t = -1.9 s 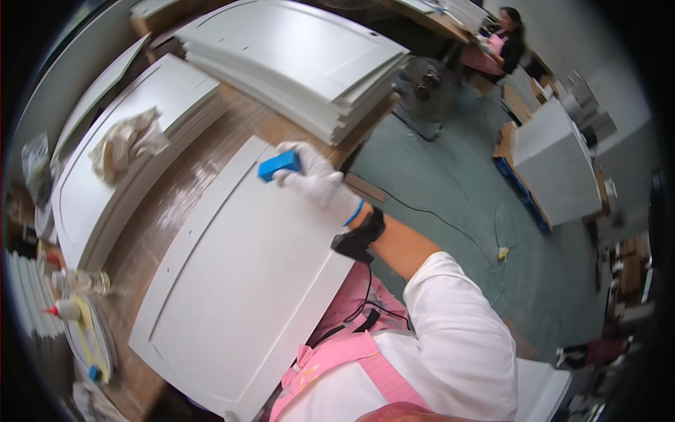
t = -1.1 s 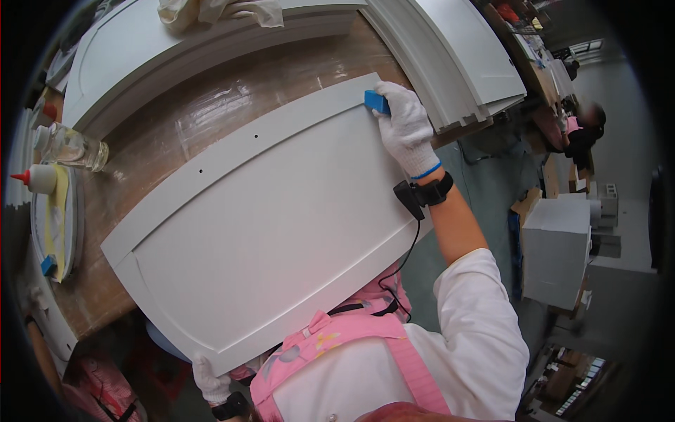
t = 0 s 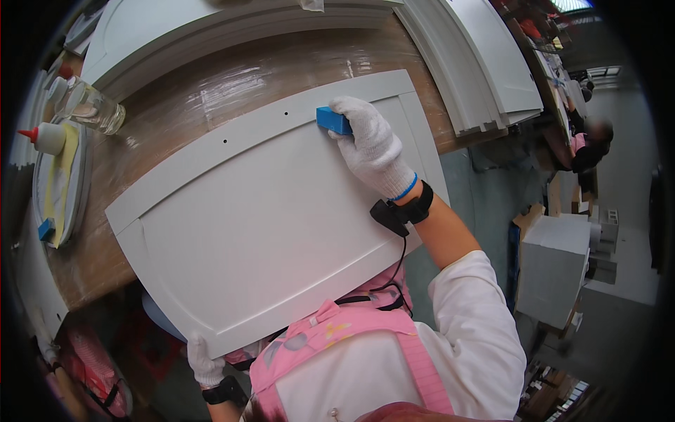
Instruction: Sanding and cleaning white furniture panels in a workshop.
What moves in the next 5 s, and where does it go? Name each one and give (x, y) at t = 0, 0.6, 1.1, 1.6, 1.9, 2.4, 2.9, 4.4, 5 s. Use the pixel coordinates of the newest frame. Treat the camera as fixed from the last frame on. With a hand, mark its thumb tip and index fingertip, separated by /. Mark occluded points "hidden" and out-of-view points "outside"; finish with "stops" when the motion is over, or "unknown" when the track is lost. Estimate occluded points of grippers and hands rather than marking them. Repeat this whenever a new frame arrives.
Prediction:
white cabinet door panel: (283, 209) (281, 212) (280, 213) (280, 219) (276, 221) (276, 224) (275, 222) (260, 228) (256, 236)
blue sanding block: (333, 120) (352, 113) (313, 128) (274, 143) (287, 137) (271, 144) (344, 113) (240, 158) (172, 190)
left hand: (211, 344)/(200, 331) (201, 338)/(206, 329) (196, 335)/(205, 324) (208, 335)/(207, 325) (203, 334)/(208, 322) (202, 331)/(212, 320) (208, 332)/(213, 321) (210, 333)/(219, 319) (209, 332)/(224, 317)
right hand: (339, 129)/(337, 105) (357, 123)/(350, 100) (325, 135)/(312, 112) (286, 150)/(268, 129) (297, 142)/(283, 120) (281, 152)/(262, 131) (350, 123)/(343, 100) (249, 161)/(227, 144) (182, 194)/(158, 179)

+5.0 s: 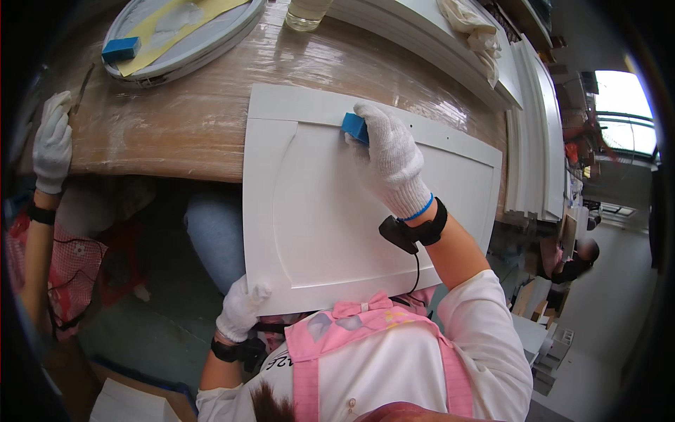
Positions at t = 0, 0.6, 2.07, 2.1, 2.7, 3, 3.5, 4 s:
blue sanding block: (355, 128) (332, 127) (337, 139) (331, 141) (392, 145) (461, 163) (487, 171) (441, 150)
left hand: (262, 283)/(273, 274) (263, 282)/(274, 275) (258, 283)/(267, 275) (257, 283)/(266, 275) (248, 289)/(253, 280) (240, 294)/(246, 283) (230, 293)/(237, 279) (249, 290)/(258, 277)
right hand: (353, 137)/(357, 109) (335, 139)/(335, 109) (350, 151)/(344, 120) (339, 152)/(330, 120) (393, 157)/(400, 134) (457, 169)/(472, 151) (480, 175)/(493, 163) (429, 153)/(444, 126)

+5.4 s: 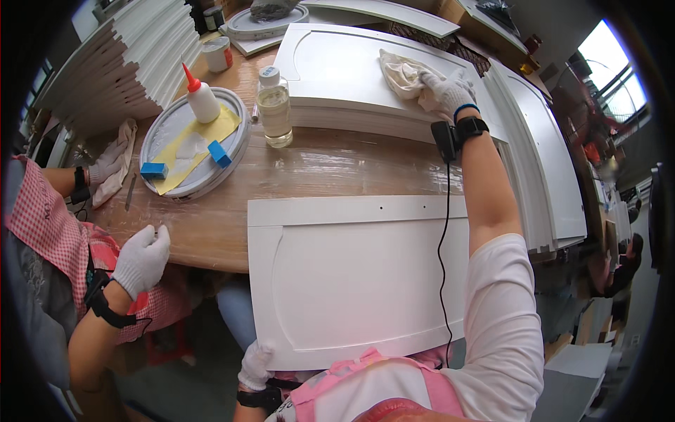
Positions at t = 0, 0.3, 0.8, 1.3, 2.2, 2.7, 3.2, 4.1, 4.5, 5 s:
white cabinet door panel: (374, 280) (369, 279) (367, 277) (367, 278) (362, 278) (353, 275) (349, 276) (366, 295) (364, 271) (350, 251)
cream wiping cloth: (409, 78) (451, 94) (464, 204) (421, 209) (336, 223) (302, 223) (290, 221) (288, 255) (414, 225) (391, 291)
left hand: (264, 343)/(277, 339) (257, 345)/(264, 338) (249, 340)/(261, 333) (247, 344)/(256, 333) (264, 346)/(272, 331) (269, 346)/(281, 332) (268, 346)/(281, 334) (265, 343)/(271, 330) (250, 344)/(256, 332) (234, 333)/(243, 324)
right hand: (426, 70)/(449, 71) (476, 81)/(468, 76) (463, 210)/(466, 191) (429, 230)/(424, 208) (356, 241)/(335, 222) (326, 240)/(297, 229) (308, 235)/(285, 227) (287, 281)/(271, 252) (416, 240)/(417, 216) (412, 307)/(409, 284)

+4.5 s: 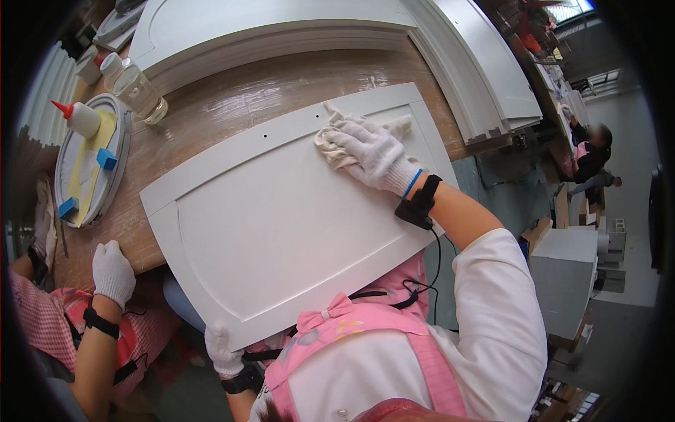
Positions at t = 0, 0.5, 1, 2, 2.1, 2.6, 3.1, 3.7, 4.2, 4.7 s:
white cabinet door panel: (303, 209) (286, 192) (303, 197) (306, 194) (308, 195) (308, 201) (312, 214) (369, 191) (348, 187) (295, 217)
cream wiping cloth: (337, 143) (323, 224) (472, 175) (472, 228) (458, 219) (462, 183) (466, 184) (492, 266) (466, 244) (459, 198)
left hand: (217, 327)/(219, 311) (203, 320)/(208, 307) (202, 322)/(205, 306) (194, 318)/(198, 302) (195, 315)/(198, 299) (198, 323)/(202, 304) (205, 317)/(210, 303) (169, 318)/(172, 300) (173, 319)/(181, 300) (196, 318)/(210, 300)
right hand: (340, 159)/(334, 132) (355, 237)/(340, 213) (486, 166)/(477, 160) (486, 191)/(489, 184) (473, 189)/(477, 179) (476, 175)/(469, 159) (477, 166)/(464, 161) (528, 241)/(517, 227) (507, 221)/(491, 211) (470, 192)/(455, 191)

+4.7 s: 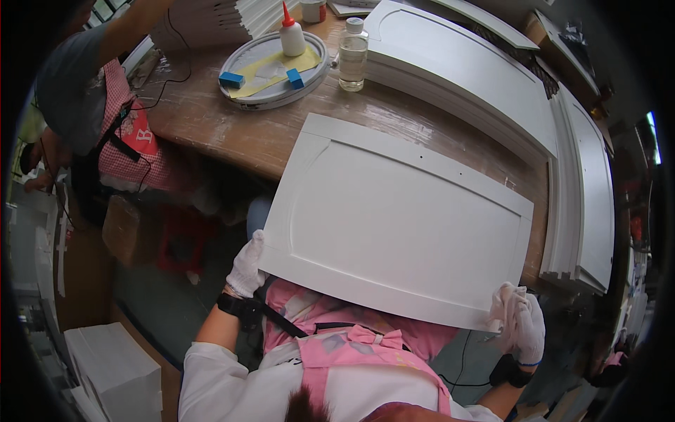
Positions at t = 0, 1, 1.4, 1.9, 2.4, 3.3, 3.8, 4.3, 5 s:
white cabinet door panel: (397, 225) (363, 207) (367, 208) (358, 206) (364, 218) (344, 197) (340, 211) (339, 209) (347, 205)
blue sanding block: (294, 78) (294, 78) (294, 78) (307, 77) (285, 103) (291, 211) (287, 233) (286, 232) (287, 212)
cream wiping cloth: (506, 314) (359, 265) (443, 112) (447, 127) stops
left hand: (255, 232)/(277, 233) (253, 243)/(289, 229) (264, 236)/(296, 225) (269, 241)/(300, 232) (261, 239)/(291, 227) stops
right hand: (521, 302)/(510, 296) (334, 279)/(319, 267) (410, 109)/(414, 87) (304, 86)/(325, 78) (309, 107)/(300, 102) (314, 229)/(312, 199) (306, 248)/(304, 222) (309, 244)/(302, 219) (306, 226)/(304, 200)

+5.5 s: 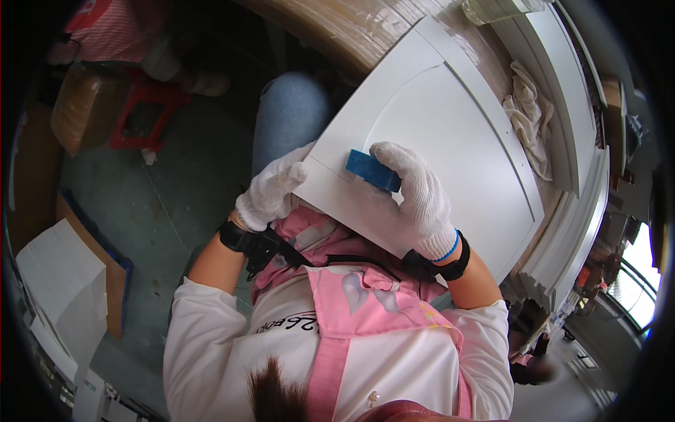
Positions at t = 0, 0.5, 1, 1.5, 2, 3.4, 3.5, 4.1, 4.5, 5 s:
blue sanding block: (373, 171) (392, 123) (418, 92) (422, 88) (409, 95) (462, 68) (461, 68) (457, 67) (459, 68) (464, 68)
left hand: (298, 165)/(332, 143) (298, 166)/(328, 145) (297, 166)/(324, 147) (296, 171)/(319, 151) (292, 174)/(314, 157) (287, 175)/(308, 158) (287, 175)/(308, 159) (285, 177)/(307, 160) stops
right hand: (373, 180)/(383, 146) (390, 142)/(400, 110) (406, 110)/(424, 83) (413, 101)/(431, 76) (408, 101)/(425, 79) (459, 71)/(478, 54) (458, 71)/(477, 53) (447, 72)/(470, 56) (450, 74)/(471, 58) (451, 76)/(473, 58)

